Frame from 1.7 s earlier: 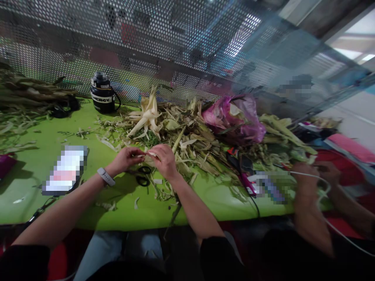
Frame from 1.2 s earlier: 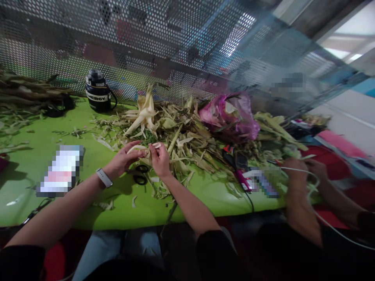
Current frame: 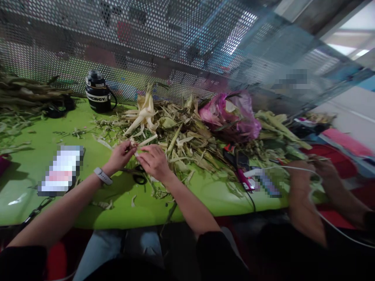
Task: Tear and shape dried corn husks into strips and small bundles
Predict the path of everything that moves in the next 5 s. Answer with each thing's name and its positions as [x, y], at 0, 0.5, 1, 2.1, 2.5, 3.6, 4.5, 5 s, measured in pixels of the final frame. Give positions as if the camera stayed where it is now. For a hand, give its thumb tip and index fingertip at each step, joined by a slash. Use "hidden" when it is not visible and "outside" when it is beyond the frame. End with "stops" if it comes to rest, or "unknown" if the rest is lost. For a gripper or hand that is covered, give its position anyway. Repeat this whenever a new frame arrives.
pale woven corn husk strips: [138, 149] [143, 148] [142, 149] [140, 154] [141, 154] [142, 161] [149, 171] [144, 158]
left hand: [138, 150]/[137, 150] [143, 154]/[140, 156] [141, 152]/[134, 149] [144, 160]/[138, 154] [144, 160]/[138, 153] [147, 167]/[146, 164] [153, 169]/[152, 181] [144, 152]/[146, 158]
right hand: [138, 157]/[138, 157] [147, 147]/[150, 146] [149, 150]/[148, 150] [143, 154]/[145, 154] [145, 156]/[145, 152] [142, 156]/[143, 156] [142, 151]/[143, 154] [150, 152]/[145, 149]

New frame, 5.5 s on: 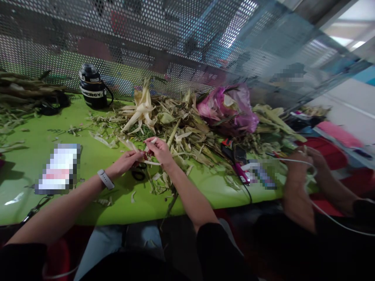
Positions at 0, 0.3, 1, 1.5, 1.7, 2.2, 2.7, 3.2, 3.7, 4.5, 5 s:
pale woven corn husk strips: [144, 158] [145, 157] [137, 145] [138, 146] [141, 147] [143, 146] [140, 144] [144, 143] stops
left hand: [145, 152]/[145, 161] [146, 154]/[143, 164] [140, 146]/[132, 156] [135, 141]/[136, 153] [140, 145]/[140, 158] [140, 146]/[139, 146] [138, 145]/[136, 138] [144, 149]/[141, 143] [130, 139]/[125, 133] [141, 146]/[140, 154] [144, 153]/[143, 158]
right hand: [146, 142]/[145, 143] [151, 137]/[150, 139] [146, 143]/[148, 141] [160, 136]/[152, 137] [147, 143]/[140, 145] [146, 142]/[145, 143] [140, 148]/[136, 147] [144, 147]/[142, 149] [143, 149]/[140, 149] [143, 148]/[137, 146] [145, 147]/[142, 151]

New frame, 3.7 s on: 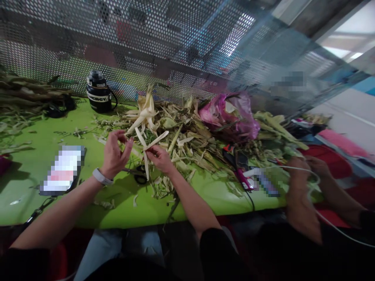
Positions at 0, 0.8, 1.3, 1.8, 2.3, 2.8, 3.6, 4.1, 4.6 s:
pale woven corn husk strips: [145, 148] [146, 147] [146, 147] [143, 149] [145, 152] [145, 153] [144, 158] [147, 167] [144, 154]
left hand: [134, 142]/[130, 136] [145, 149]/[143, 157] [148, 157]/[146, 162] [143, 147]/[142, 151] [148, 155]/[146, 158] [145, 151]/[144, 159] [147, 156]/[145, 160] [154, 170]/[145, 177] [145, 152]/[146, 154]
right hand: [146, 152]/[144, 152] [146, 151]/[141, 150] [149, 151]/[145, 155] [145, 152]/[142, 151] [149, 149]/[148, 156] [148, 149]/[151, 160] [152, 149]/[152, 153] [145, 149]/[143, 153] [154, 145]/[159, 160]

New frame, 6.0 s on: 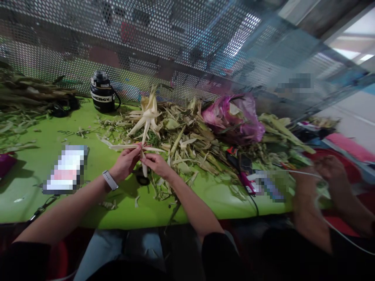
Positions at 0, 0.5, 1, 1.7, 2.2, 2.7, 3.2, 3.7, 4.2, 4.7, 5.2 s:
pale woven corn husk strips: [142, 148] [142, 150] [147, 154] [150, 161] [152, 167] [150, 163] [150, 160] [147, 156] [147, 154] [148, 165] [150, 166]
left hand: [143, 147]/[144, 145] [146, 148]/[146, 150] [148, 152]/[149, 153] [153, 163]/[153, 167] [157, 168]/[151, 172] [155, 161]/[151, 168] [151, 155]/[151, 165] [148, 155]/[149, 160] [147, 151]/[148, 155] [155, 165]/[154, 167] [157, 170]/[154, 175]
right hand: [141, 158]/[145, 165] [144, 157]/[145, 164] [162, 142]/[156, 158] [149, 151]/[144, 150] [155, 143]/[148, 154] [163, 143]/[150, 151] [168, 140]/[151, 152] [165, 141]/[150, 149] [158, 144]/[154, 156] [155, 147]/[153, 153] [149, 150]/[147, 153]

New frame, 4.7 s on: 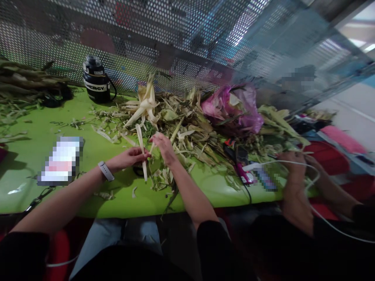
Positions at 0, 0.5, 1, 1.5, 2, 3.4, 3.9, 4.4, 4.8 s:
pale woven corn husk strips: [144, 156] [147, 157] [138, 138] [132, 135] [134, 138] [138, 138] [137, 139] [139, 143] [142, 140]
left hand: [151, 156]/[151, 158] [153, 161]/[151, 166] [138, 138]/[141, 137] [137, 139]/[134, 134] [136, 141]/[135, 137] [140, 140]/[140, 139] [140, 142]/[142, 138] [135, 146]/[143, 144] [145, 145]/[147, 140]
right hand: [151, 138]/[149, 144] [145, 142]/[144, 145] [142, 146]/[142, 150] [138, 147]/[139, 151] [141, 147]/[141, 146] [142, 150]/[141, 150] [142, 147]/[145, 146] [142, 145]/[144, 146] [146, 141]/[146, 140]

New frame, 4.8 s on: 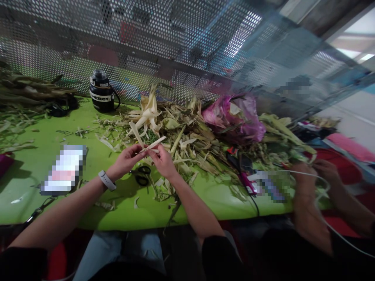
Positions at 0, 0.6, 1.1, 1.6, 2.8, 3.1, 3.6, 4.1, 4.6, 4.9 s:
left hand: [148, 153]/[150, 148] [141, 149]/[141, 147] [146, 155]/[148, 154] [146, 151]/[144, 147] [144, 151]/[141, 154] [145, 154]/[140, 150] [145, 155]/[139, 151] [147, 157]/[140, 152] [147, 158]/[143, 153] [146, 159]/[144, 150]
right hand: [149, 150]/[149, 148] [145, 155]/[146, 155] [149, 150]/[151, 151] [149, 148]/[152, 147] [155, 153]/[150, 148] [146, 159]/[146, 156] [148, 154]/[151, 160] [149, 154]/[149, 156] [149, 153]/[150, 152] [149, 155]/[150, 150]

